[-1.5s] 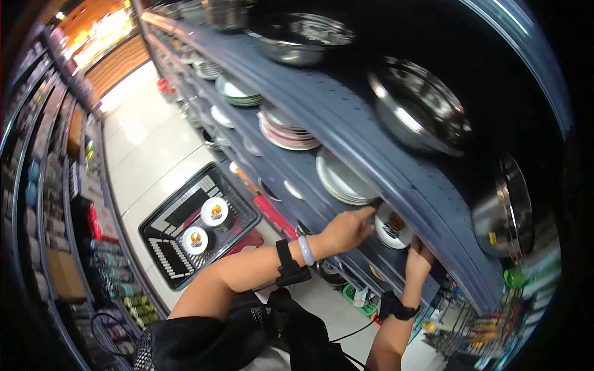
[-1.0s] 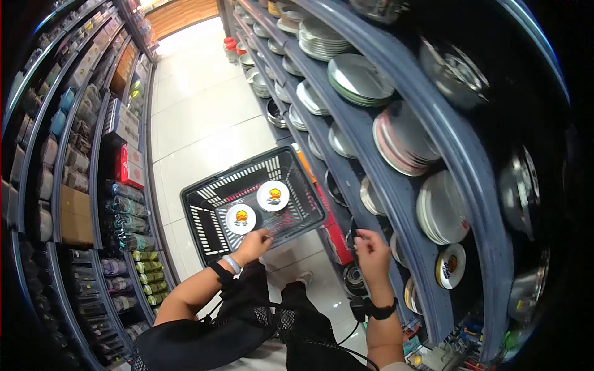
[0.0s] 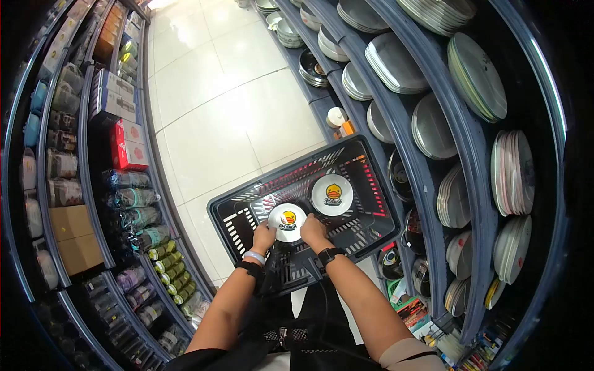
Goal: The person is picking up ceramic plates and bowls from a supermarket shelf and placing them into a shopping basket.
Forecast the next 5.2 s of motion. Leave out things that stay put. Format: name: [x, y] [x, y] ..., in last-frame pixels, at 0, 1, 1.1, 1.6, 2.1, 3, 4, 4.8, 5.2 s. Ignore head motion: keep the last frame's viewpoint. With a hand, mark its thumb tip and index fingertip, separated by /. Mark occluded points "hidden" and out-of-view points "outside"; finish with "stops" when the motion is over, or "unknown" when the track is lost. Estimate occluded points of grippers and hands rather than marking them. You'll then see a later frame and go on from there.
white plate with yellow duck print: [287, 223] [447, 295] [464, 303] [501, 301] [494, 296] [498, 291] stops
white plate with yellow duck print: hidden [292, 227] [292, 227] [292, 227] [292, 227] [292, 227] [287, 221] [302, 235] [410, 279]
left hand: [274, 225]/[270, 219] [431, 302]/[430, 290] [450, 304]/[451, 292] [504, 297]/[504, 291] [499, 283]/[503, 277] [412, 280]/[413, 274] [274, 224]/[269, 218] [280, 247]/[274, 230] [388, 291]/[386, 271]
right hand: [306, 223]/[311, 216] [458, 298]/[463, 293] [472, 309]/[477, 305] [500, 307]/[505, 301] [496, 300]/[500, 294] [487, 297]/[490, 290] [304, 222]/[307, 218] [328, 237]/[334, 226] [428, 282]/[435, 272]

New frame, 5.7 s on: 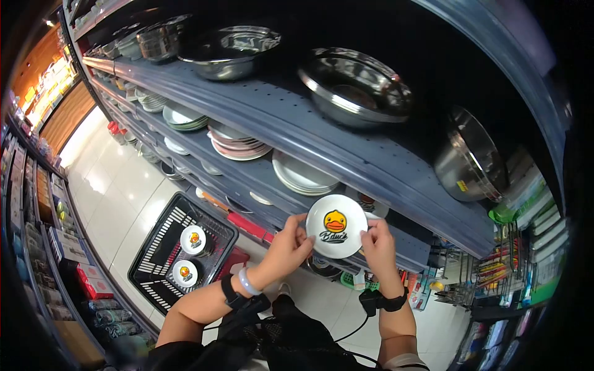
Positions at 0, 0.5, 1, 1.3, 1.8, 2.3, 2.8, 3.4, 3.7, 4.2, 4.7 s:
white plate with yellow duck print: [336, 226] [368, 209] [367, 209] [368, 208] [367, 201] stops
white plate with yellow duck print: [185, 274] [185, 274] [185, 274] [185, 274] [185, 274] [185, 274] [185, 274] [187, 275] [179, 276] [180, 257] [309, 240]
left hand: [313, 236]/[306, 217] [351, 200]/[346, 197] [349, 202]/[343, 199] [351, 202]/[342, 201] [263, 257]/[265, 251] [181, 283]/[183, 282] [179, 279]/[178, 280] [185, 279]/[184, 280] [175, 285]/[171, 282] [171, 268]/[166, 263] [284, 246]/[279, 235]
right hand: [363, 230]/[368, 224] [392, 207]/[394, 200] [388, 207]/[390, 200] [388, 205]/[392, 197] [360, 220]/[362, 215] [199, 253]/[200, 248] [190, 267]/[193, 265] [190, 268]/[196, 261] [186, 266]/[189, 261] [197, 248]/[200, 242] [341, 242]/[345, 235]

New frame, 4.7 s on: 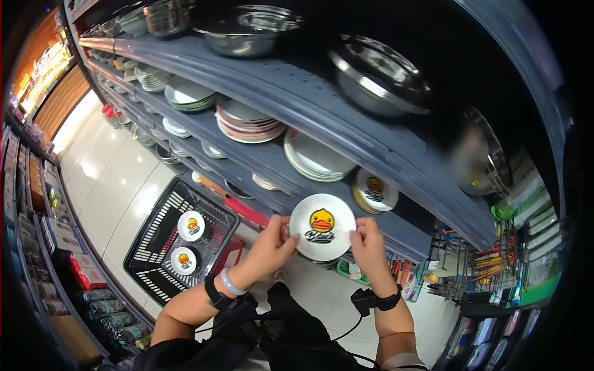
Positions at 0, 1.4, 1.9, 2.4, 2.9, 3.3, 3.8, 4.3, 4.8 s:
white plate with yellow duck print: [322, 227] [378, 195] [378, 189] stops
white plate with yellow duck print: [184, 261] [184, 261] [184, 261] [184, 261] [184, 261] [183, 261] [185, 262] [170, 262] [207, 242]
left hand: [297, 234]/[290, 222] [365, 184]/[359, 177] [364, 195]/[354, 186] [227, 256]/[226, 251] [172, 269]/[175, 268] [175, 267]/[175, 268] [179, 268]/[181, 269] [163, 273]/[159, 272] [189, 253]/[184, 249]
right hand: [354, 230]/[357, 223] [397, 193]/[399, 186] [399, 194]/[403, 189] [288, 219]/[287, 215] [179, 251]/[180, 248] [192, 255]/[195, 251] [190, 257]/[195, 251] [178, 255]/[183, 248] [227, 238]/[230, 229]

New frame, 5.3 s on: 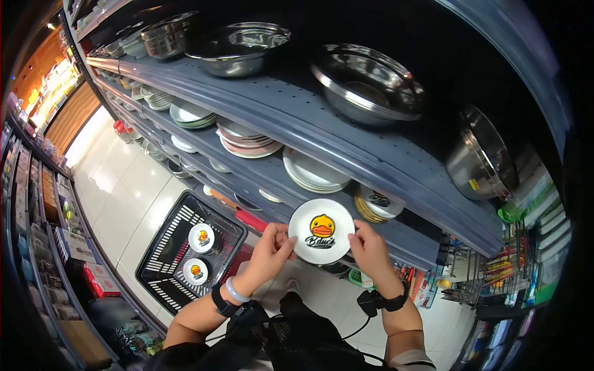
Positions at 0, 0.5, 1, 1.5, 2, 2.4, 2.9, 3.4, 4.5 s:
white plate with yellow duck print: [321, 231] [381, 202] [382, 204] [383, 196] stops
white plate with yellow duck print: [195, 272] [195, 272] [195, 272] [195, 272] [195, 272] [195, 272] [199, 272] [197, 273] [258, 251]
left hand: [295, 236]/[289, 229] [361, 192]/[355, 192] [363, 190]/[361, 186] [361, 203]/[354, 197] [230, 270]/[231, 266] [177, 273]/[181, 274] [193, 277]/[192, 277] [193, 277]/[193, 277] [236, 261]/[232, 247]
right hand: [350, 234]/[353, 221] [407, 202]/[405, 203] [404, 201]/[406, 190] [405, 201]/[412, 193] [292, 233]/[292, 227] [189, 260]/[190, 256] [203, 267]/[207, 261] [200, 265]/[205, 260] [284, 246]/[286, 235]

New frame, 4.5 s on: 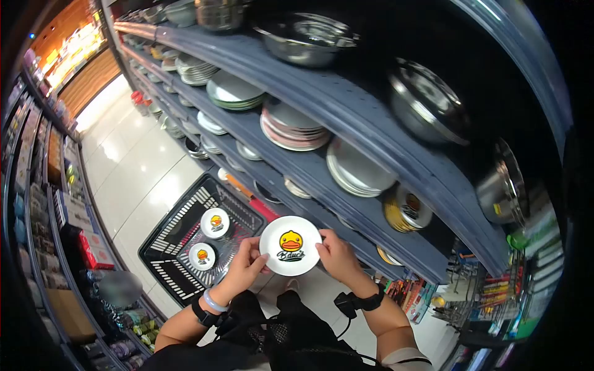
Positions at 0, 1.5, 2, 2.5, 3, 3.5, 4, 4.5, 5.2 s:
white plate with yellow duck print: [291, 246] [410, 212] [413, 207] stops
white plate with yellow duck print: [201, 256] [201, 256] [201, 256] [201, 256] [201, 256] [205, 258] [193, 256] [197, 246] [346, 234]
left hand: [267, 254]/[262, 239] [399, 196]/[398, 186] [380, 236]/[377, 224] [218, 262]/[220, 260] [189, 261]/[189, 262] [201, 265]/[196, 262] [187, 259]/[180, 255] [185, 257]/[179, 249] [321, 241]/[315, 223]
right hand: [317, 243]/[320, 232] [431, 211]/[438, 199] [437, 220]/[441, 210] [284, 233]/[283, 226] [200, 246]/[202, 244] [209, 255]/[214, 249] [204, 250]/[210, 244] [212, 237]/[215, 231] [376, 234]/[380, 226]

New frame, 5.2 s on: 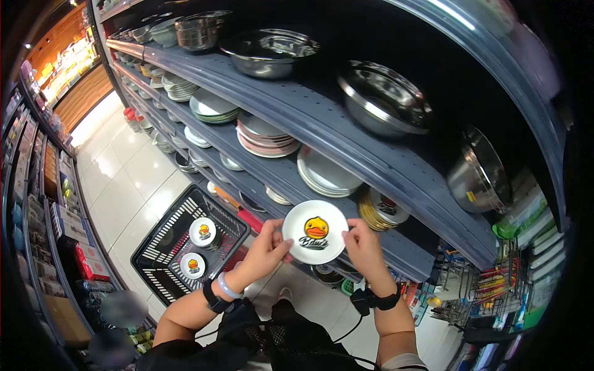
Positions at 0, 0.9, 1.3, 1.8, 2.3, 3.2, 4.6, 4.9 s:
white plate with yellow duck print: [315, 232] [388, 208] [387, 207] [390, 203] stops
white plate with yellow duck print: [192, 265] [192, 265] [192, 265] [192, 265] [192, 265] [196, 267] [211, 239] [274, 234]
left hand: [290, 239]/[284, 222] [372, 190]/[372, 179] [372, 194]/[372, 182] [323, 245]/[323, 236] [202, 269]/[205, 268] [190, 273]/[191, 273] [195, 250]/[189, 238] [252, 245]/[247, 228]
right hand: [345, 231]/[349, 223] [413, 203]/[418, 191] [411, 204]/[419, 192] [399, 222]/[398, 217] [243, 239]/[243, 233] [202, 263]/[206, 258] [236, 236]/[237, 225] [302, 236]/[305, 225]

